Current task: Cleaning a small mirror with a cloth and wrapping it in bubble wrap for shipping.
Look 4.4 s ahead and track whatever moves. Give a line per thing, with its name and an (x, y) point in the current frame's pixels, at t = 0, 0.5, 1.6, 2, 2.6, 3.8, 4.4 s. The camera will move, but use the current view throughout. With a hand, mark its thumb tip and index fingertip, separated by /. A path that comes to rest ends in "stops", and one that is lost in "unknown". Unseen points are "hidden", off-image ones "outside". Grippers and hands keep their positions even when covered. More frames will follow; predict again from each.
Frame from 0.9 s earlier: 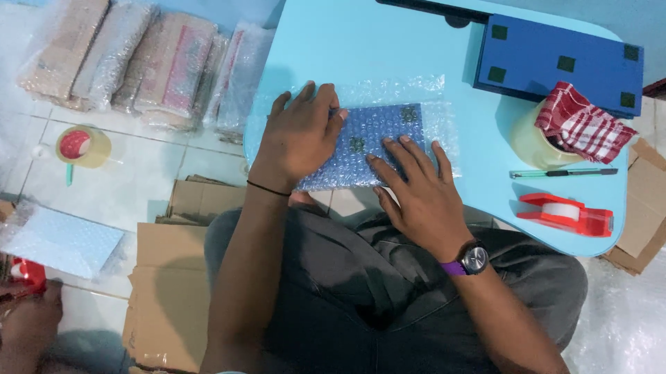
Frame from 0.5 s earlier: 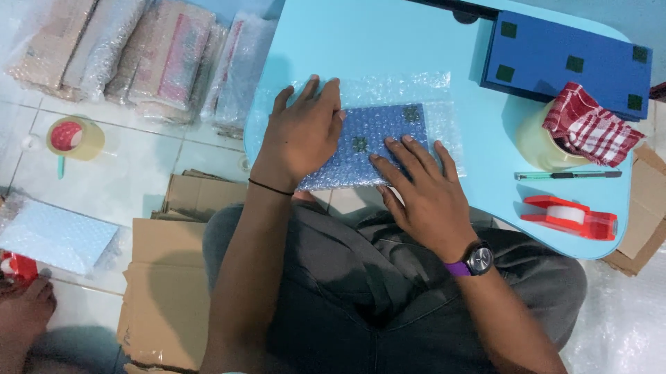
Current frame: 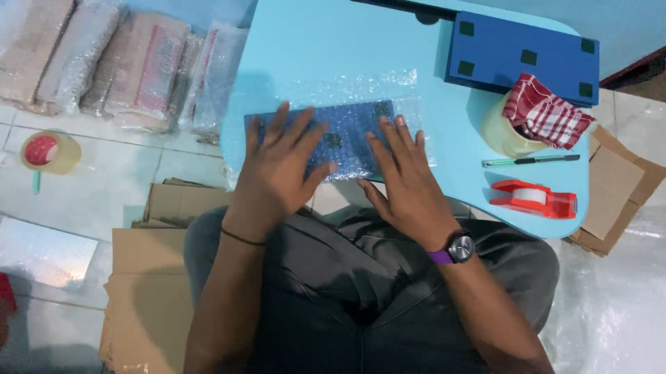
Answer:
blue-backed mirror in bubble wrap: (331, 140) (328, 143) (332, 94) (331, 108) (346, 142) (346, 127) (372, 159)
left hand: (334, 165)/(323, 125) (274, 153)/(249, 113) (247, 128)/(221, 76) (339, 166)/(331, 126) (314, 188)/(327, 149) (316, 118)/(308, 96) (333, 159)/(325, 151)
right hand: (360, 183)/(371, 134) (367, 189)/(370, 142) (409, 64)/(413, 62) (387, 82)/(386, 70) (349, 199)/(345, 154) (379, 89)/(374, 62) (395, 148)/(391, 131)

